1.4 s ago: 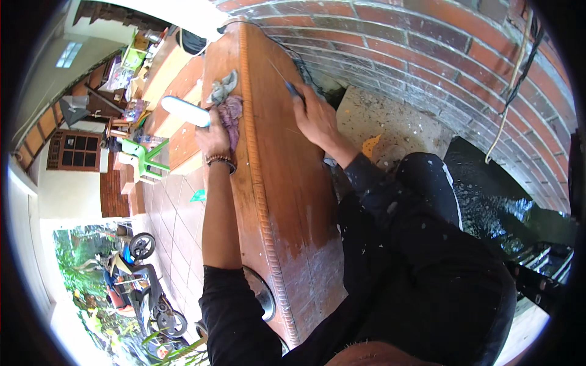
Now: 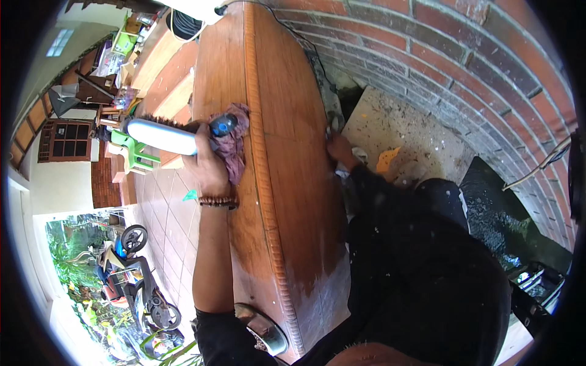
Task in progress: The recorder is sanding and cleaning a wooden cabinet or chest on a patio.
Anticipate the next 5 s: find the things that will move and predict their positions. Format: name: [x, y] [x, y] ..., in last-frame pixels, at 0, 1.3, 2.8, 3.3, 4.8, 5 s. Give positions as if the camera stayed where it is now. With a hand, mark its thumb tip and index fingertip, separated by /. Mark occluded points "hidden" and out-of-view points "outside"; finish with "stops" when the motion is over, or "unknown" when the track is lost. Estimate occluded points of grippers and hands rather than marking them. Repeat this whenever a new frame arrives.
white scrub brush: [165, 136] [149, 162] [160, 131] [151, 141] [116, 149] [168, 114]
small grey wiping cloth: [331, 126] [254, 76] hidden hidden hidden hidden
left hand: [200, 128]/[203, 124] [183, 150]/[187, 144] [192, 123]/[197, 128] [187, 130]/[186, 131] [169, 120]/[173, 124] [193, 110]/[191, 117]
right hand: [325, 137]/[328, 127] [259, 86]/[254, 70] [467, 225]/[470, 222] [462, 223]/[455, 217] [514, 203]/[512, 214] [479, 249]/[482, 245]

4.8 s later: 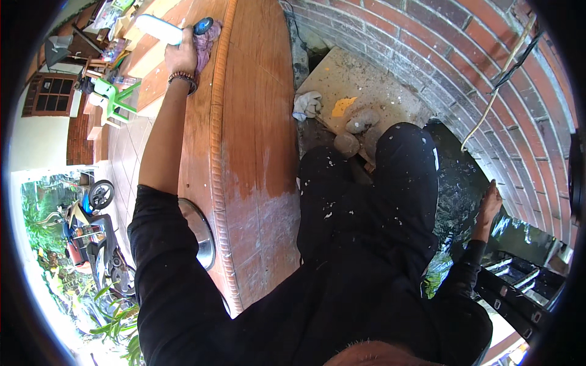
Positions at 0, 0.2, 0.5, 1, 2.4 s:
white scrub brush: [160, 29] [209, 17] [210, 15] [192, 36] hidden
left hand: [210, 18]/[209, 28] [229, 16]/[223, 26] [231, 21]/[227, 31] [223, 34]/[218, 40] [228, 24]/[221, 28]
right hand: [496, 203]/[491, 214] [452, 249]/[455, 247] [493, 210]/[487, 202] [280, 108]/[280, 95] [259, 133]/[261, 107]

